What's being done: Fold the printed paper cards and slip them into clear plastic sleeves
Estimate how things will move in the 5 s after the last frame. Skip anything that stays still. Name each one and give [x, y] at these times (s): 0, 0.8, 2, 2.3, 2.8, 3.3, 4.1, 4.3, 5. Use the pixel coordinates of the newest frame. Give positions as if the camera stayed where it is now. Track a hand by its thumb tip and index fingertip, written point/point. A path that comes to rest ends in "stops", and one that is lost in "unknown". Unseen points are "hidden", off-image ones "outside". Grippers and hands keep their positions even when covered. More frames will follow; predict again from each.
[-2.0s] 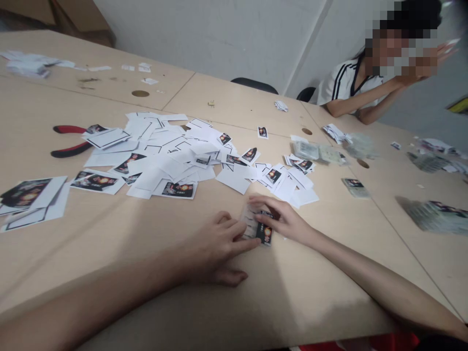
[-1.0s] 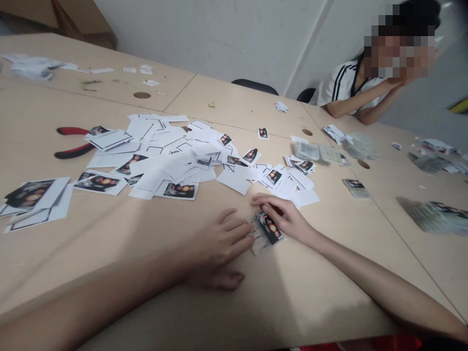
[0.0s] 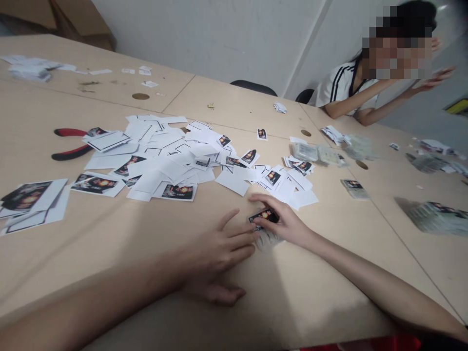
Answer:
clear plastic sleeve with printed card: [266, 226] [262, 224] [263, 227] [262, 226] [261, 224] [257, 223] [339, 192] [352, 187] [352, 183]
left hand: [244, 295]/[259, 257] [243, 299]/[261, 260] [245, 301]/[263, 263] [244, 297]/[260, 261] [243, 296]/[263, 260] [245, 279]/[257, 257] [238, 250]/[238, 253] [239, 250]/[236, 252] [231, 255]/[238, 255]

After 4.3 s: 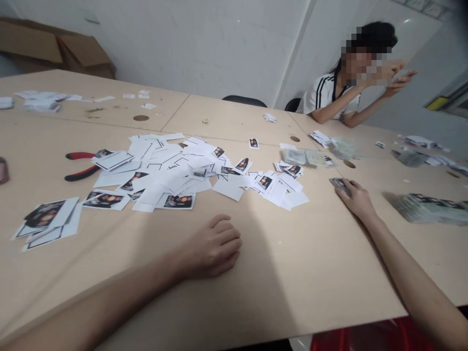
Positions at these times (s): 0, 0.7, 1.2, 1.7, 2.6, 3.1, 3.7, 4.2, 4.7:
clear plastic sleeve with small dark parts: hidden hidden [287, 156] [263, 183] [231, 212] stops
left hand: [237, 250]/[235, 254] [230, 255]/[236, 255] [221, 251]/[225, 258] [220, 238]/[232, 241] [208, 220]/[214, 214] [211, 218]/[217, 215] [191, 105]/[196, 105] [195, 168]/[197, 160] unknown
right hand: [340, 187]/[339, 183] [304, 172]/[305, 160] [290, 154]/[289, 155] [268, 163]/[263, 167] [223, 264]/[210, 247] [306, 320]/[292, 327] [270, 152]/[254, 135] [225, 160]/[223, 150] [220, 172]/[214, 160]

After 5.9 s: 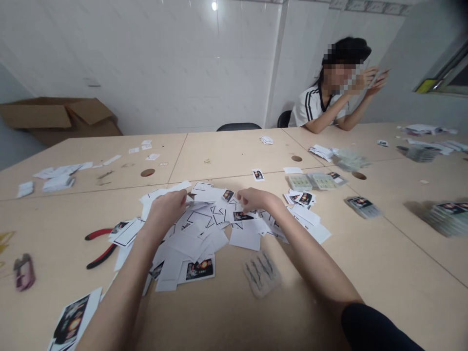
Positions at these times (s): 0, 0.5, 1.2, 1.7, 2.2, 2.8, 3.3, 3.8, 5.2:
printed paper card: [244, 215] [243, 217] [232, 205] [227, 188] [230, 175] [249, 206] stops
left hand: [185, 203]/[184, 205] [197, 208]/[201, 208] [222, 208]/[220, 206] [220, 197]/[224, 205] [211, 194]/[215, 199] [216, 215]/[219, 213] [227, 220]/[222, 216] [214, 198]/[215, 195] [227, 214]/[222, 202]
right hand: [246, 214]/[238, 204] [240, 221]/[239, 215] [229, 206]/[239, 205] [241, 191]/[241, 193] [244, 171]/[243, 160] [248, 203]/[245, 192] [239, 216]/[233, 207] [250, 205]/[240, 199] [261, 234]/[257, 226]

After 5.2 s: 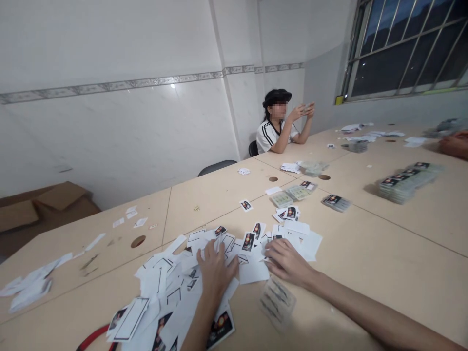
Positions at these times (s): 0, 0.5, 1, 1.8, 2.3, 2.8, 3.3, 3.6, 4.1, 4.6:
printed paper card: hidden hidden hidden [259, 255] [258, 254] [265, 245] [266, 247] [263, 252] [259, 251] [259, 251]
left hand: [233, 256]/[226, 245] [251, 258]/[252, 248] [249, 254]/[253, 239] [250, 254]/[248, 244] [239, 249]/[237, 241] [246, 253]/[244, 248] [248, 255]/[247, 244] [253, 259]/[257, 248] [250, 255]/[251, 249] [250, 255]/[250, 250]
right hand: [270, 264]/[264, 258] [272, 263]/[265, 259] [275, 252]/[267, 251] [277, 257]/[269, 259] [273, 266]/[263, 260] [275, 253]/[270, 251] [272, 257]/[267, 246] [276, 260]/[264, 249] [288, 233]/[283, 220] [289, 230]/[286, 216]

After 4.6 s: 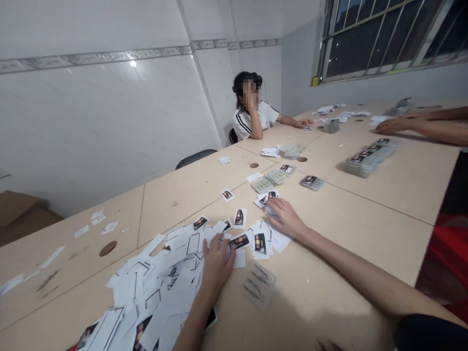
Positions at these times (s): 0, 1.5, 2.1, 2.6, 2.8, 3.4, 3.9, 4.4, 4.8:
printed paper card: hidden [267, 217] [267, 220] [263, 225] [273, 211] hidden hidden [264, 226] [256, 212]
left hand: [232, 249]/[232, 243] [229, 248]/[232, 244] [230, 249]/[233, 244] [233, 249]/[234, 240] [233, 250]/[235, 241] [233, 250]/[235, 245] [230, 251]/[232, 247] [227, 243]/[229, 242] [227, 239]/[230, 237]
right hand: [268, 217]/[264, 205] [273, 211]/[269, 207] [272, 215]/[266, 209] [269, 219]/[263, 215] [278, 205]/[276, 198] [264, 212]/[261, 210] [265, 212]/[256, 207] [272, 212]/[268, 213] [268, 225]/[263, 225]

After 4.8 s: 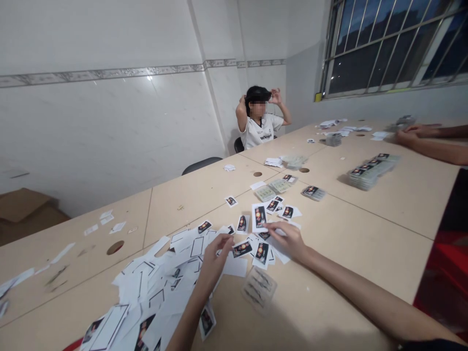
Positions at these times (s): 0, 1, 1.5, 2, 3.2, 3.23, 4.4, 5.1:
printed paper card: [260, 217] [242, 237] [253, 247] stops
left hand: [232, 241]/[235, 240] [238, 246]/[239, 240] [254, 259]/[252, 237] [253, 260]/[242, 227] [254, 261]/[238, 230] [254, 261]/[238, 229] [252, 263]/[245, 230] [250, 262]/[246, 235]
right hand: [270, 231]/[266, 230] [285, 209]/[283, 200] [257, 251]/[250, 238] [258, 257]/[257, 251] [257, 260]/[256, 260] [257, 260]/[256, 260] [257, 254]/[258, 259] [256, 251]/[259, 256]

